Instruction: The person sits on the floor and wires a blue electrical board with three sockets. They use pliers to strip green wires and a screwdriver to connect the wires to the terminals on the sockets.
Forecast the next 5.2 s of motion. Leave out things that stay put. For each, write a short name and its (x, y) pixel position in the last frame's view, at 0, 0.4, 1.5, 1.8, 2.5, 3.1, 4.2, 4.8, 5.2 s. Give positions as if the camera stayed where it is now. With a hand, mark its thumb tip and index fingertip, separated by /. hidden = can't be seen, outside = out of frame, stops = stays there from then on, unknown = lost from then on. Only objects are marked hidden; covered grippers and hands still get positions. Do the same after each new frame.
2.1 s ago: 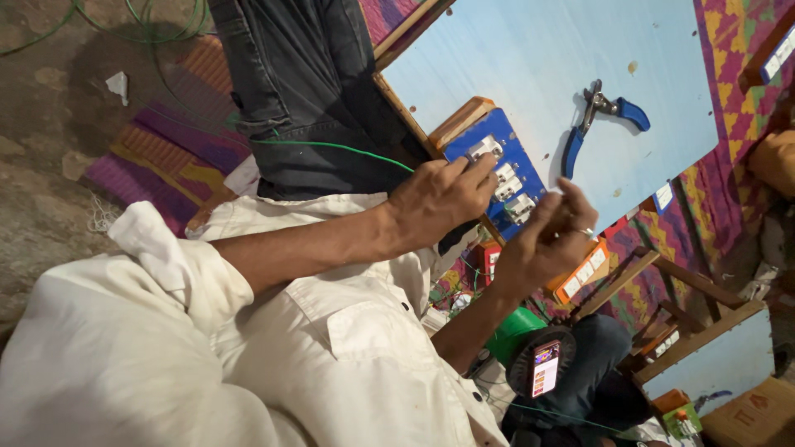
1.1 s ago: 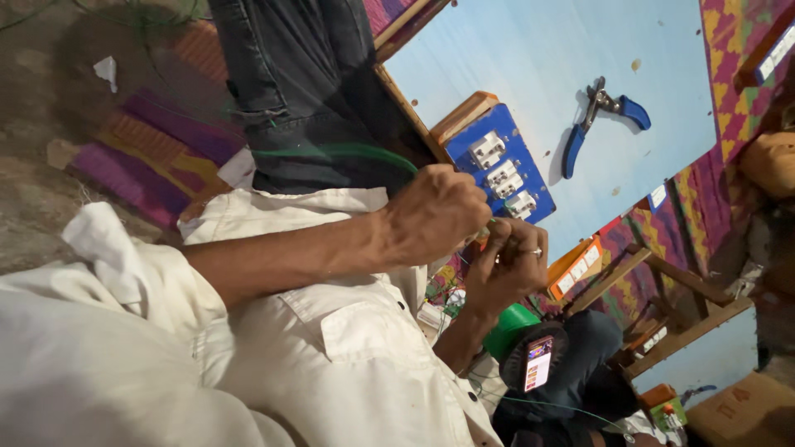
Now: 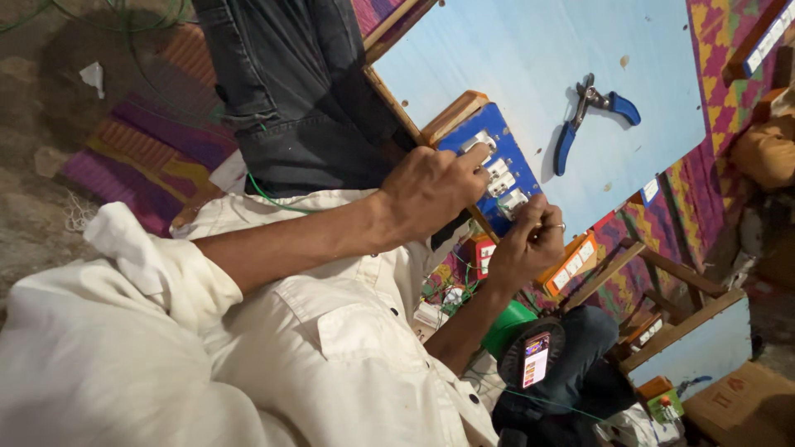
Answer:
blue-handled pliers: (589, 109) (589, 109) (589, 109) (589, 109) (589, 109) (589, 109) (623, 188) (448, 184) (446, 212)
yellow-handled screwdriver: (535, 231) (535, 225) (546, 212) (542, 210) (537, 217) (532, 214) (515, 137) stops
long green wire: (298, 209) (310, 211) (326, 201) (324, 205) (325, 207) (324, 205) (307, 163) (305, 163) (284, 175)
left hand: (464, 183)/(462, 185) (464, 178)/(463, 182) (489, 192)/(519, 161) (490, 191)/(518, 161) (493, 187)/(514, 159) (498, 192)/(516, 157) (452, 146)/(468, 136) (448, 140)/(486, 83) (456, 167)/(455, 117)
right hand: (543, 198)/(521, 215) (542, 199)/(522, 219) (575, 233)/(587, 220) (562, 238)/(583, 212) (549, 231)/(575, 221) (543, 233)/(577, 210) (619, 174)/(656, 175) (438, 195)/(417, 188) (432, 211)/(440, 200)

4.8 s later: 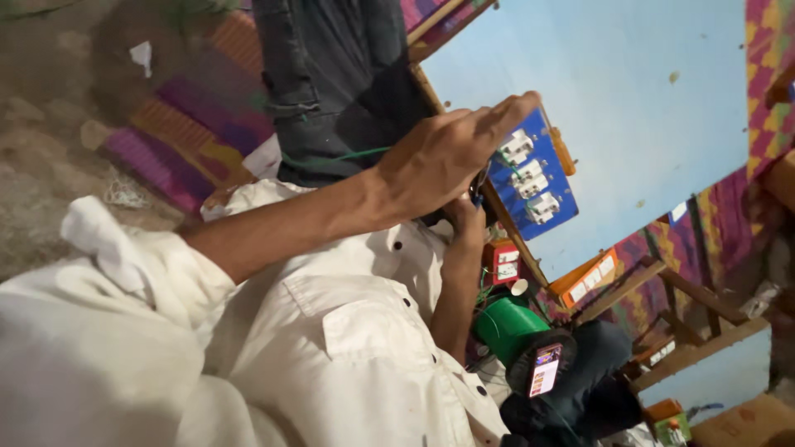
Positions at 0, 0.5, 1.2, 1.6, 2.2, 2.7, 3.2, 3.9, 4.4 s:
blue-handled pliers: (477, 189) (476, 217) (527, 226) (536, 225) (561, 241) (637, 126) stops
yellow-handled screwdriver: (560, 147) (560, 147) (560, 147) (560, 147) (560, 147) (556, 142) (644, 226) (556, 191) (626, 257)
long green wire: (342, 156) (321, 167) (354, 147) (371, 145) (372, 149) (348, 142) stops
left hand: (484, 144)/(532, 91) (491, 172)/(495, 123) (513, 173)/(519, 126) (534, 188)/(553, 148) (566, 221)/(560, 170) (496, 173)/(512, 146) (508, 169)/(528, 130) (520, 159)/(534, 133) (521, 162)/(541, 131)
right hand: (465, 199)/(444, 189) (460, 213)/(469, 204) (496, 221)/(537, 212) (510, 226)/(541, 225) (546, 241)/(527, 233) (580, 156)/(575, 147) (697, 250)/(750, 265) (599, 215)/(601, 205) (659, 248)/(681, 228)

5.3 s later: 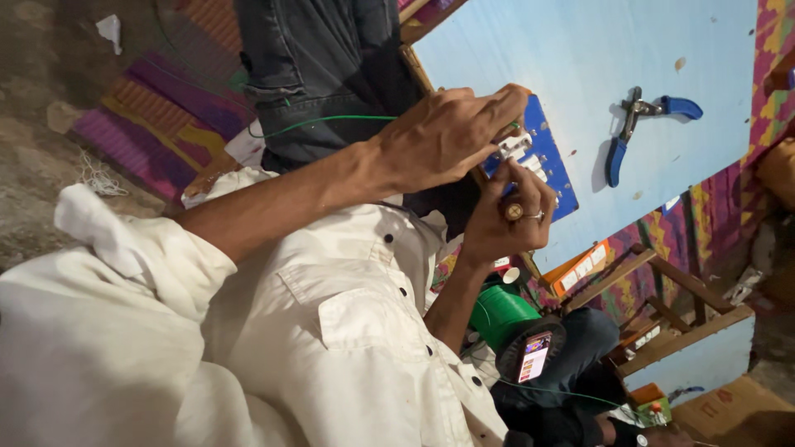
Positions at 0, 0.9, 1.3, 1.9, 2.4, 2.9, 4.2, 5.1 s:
blue three-socket board: (532, 164) (535, 150) (529, 172) (526, 172) (523, 170) (526, 168) (516, 166) (515, 164)
yellow-handled screwdriver: (513, 209) (541, 200) (608, 207) (561, 187) (545, 185) (535, 182) (588, 270) (569, 269)
long green wire: (338, 118) (340, 121) (338, 121) (334, 120) (335, 120) (337, 121) (387, 159) (379, 169)
left hand: (494, 147)/(515, 105) (483, 152)/(523, 125) (507, 167)/(539, 118) (515, 149)/(532, 120) (501, 150)/(537, 126) (493, 147)/(547, 116) (517, 214)/(553, 211) (532, 225)/(551, 198)
right hand: (506, 166)/(516, 166) (502, 159)/(535, 157) (635, 200)/(725, 222) (583, 216)/(598, 186) (545, 195)/(593, 200) (539, 182)/(570, 180) (592, 284)/(619, 289) (579, 290)/(584, 283)

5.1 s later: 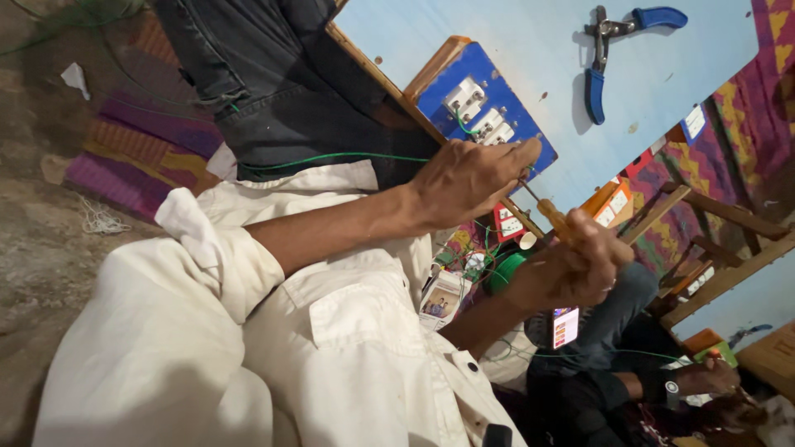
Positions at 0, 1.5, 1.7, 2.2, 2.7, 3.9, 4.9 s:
blue-handled pliers: (609, 40) (609, 40) (609, 40) (609, 40) (609, 40) (609, 40) (664, 100)
yellow-handled screwdriver: (555, 219) (561, 215) (562, 215) (569, 223) (582, 217) (563, 218) hidden
long green wire: (345, 154) (341, 159) (338, 167) (355, 154) (357, 153) (354, 154) (293, 156)
left hand: (518, 179)/(532, 146) (485, 184)/(504, 174) (492, 178)/(511, 164) (507, 177)/(507, 178) (521, 177)/(539, 170) (523, 169)/(551, 168) (442, 174)/(453, 136)
right hand: (578, 239)/(582, 231) (577, 238)/(588, 238) (581, 236)/(590, 239) (584, 257)/(598, 234) (603, 234)/(630, 223) (576, 240)/(613, 231) (647, 110)/(671, 102)

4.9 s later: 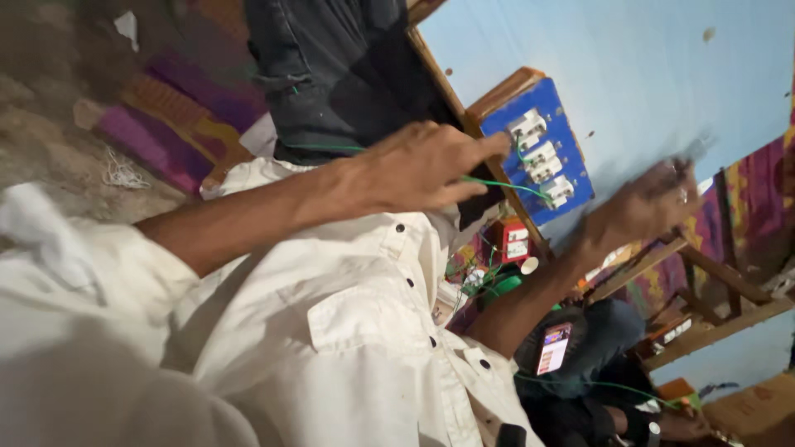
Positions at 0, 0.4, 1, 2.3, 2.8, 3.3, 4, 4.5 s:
blue-handled pliers: (689, 159) (485, 219) (491, 182) (524, 235) (574, 250) (560, 263) (547, 231) (549, 233)
long green wire: (342, 148) (373, 98) (357, 114) (348, 170) (402, 169) (428, 179) (397, 164) (399, 166)
left hand: (481, 191)/(499, 157) (502, 149)/(508, 131) (510, 151)/(500, 138) (512, 203)/(489, 188) (586, 225)/(587, 204) (561, 246)/(558, 212) (553, 214)/(544, 191) (565, 225)/(544, 200)
right hand: (673, 165)/(694, 162) (500, 226)/(476, 205) (473, 198)/(465, 183) (502, 249)/(505, 224) (543, 246)/(591, 233) (541, 251)/(556, 254) (529, 237)/(539, 211) (541, 245)/(544, 226)

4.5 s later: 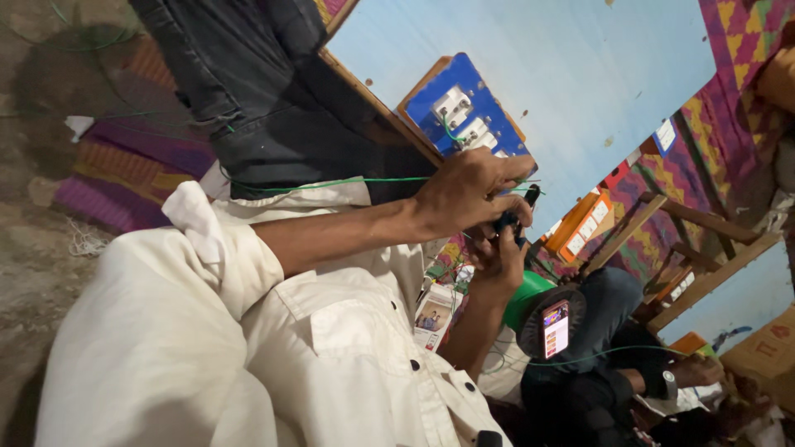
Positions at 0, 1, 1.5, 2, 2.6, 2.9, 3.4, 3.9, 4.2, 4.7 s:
blue-handled pliers: (515, 217) (536, 115) stops
yellow-handled screwdriver: hidden hidden (531, 176) (508, 160) (493, 153) (567, 208) (480, 204) (479, 202) (480, 195) (483, 193)
long green wire: (350, 180) (303, 162) (301, 158) (300, 159) (304, 156) (313, 146) (297, 154) stops
left hand: (526, 207)/(499, 186) (466, 145)/(462, 114) (468, 150)/(461, 114) (458, 138)/(454, 111) (462, 132)/(459, 109) (483, 141)/(472, 94) (424, 137)/(446, 111) (420, 145)/(437, 126) (422, 145)/(439, 123) (420, 144)/(443, 122)
right hand: (512, 231)/(512, 212) (536, 133)/(534, 128) (562, 208)/(591, 190) (531, 175)/(551, 144) (532, 184)/(539, 159) (551, 187)/(554, 185) (457, 165)/(474, 160) (456, 163)/(467, 159) (461, 154)/(472, 150) (468, 148)/(476, 147)

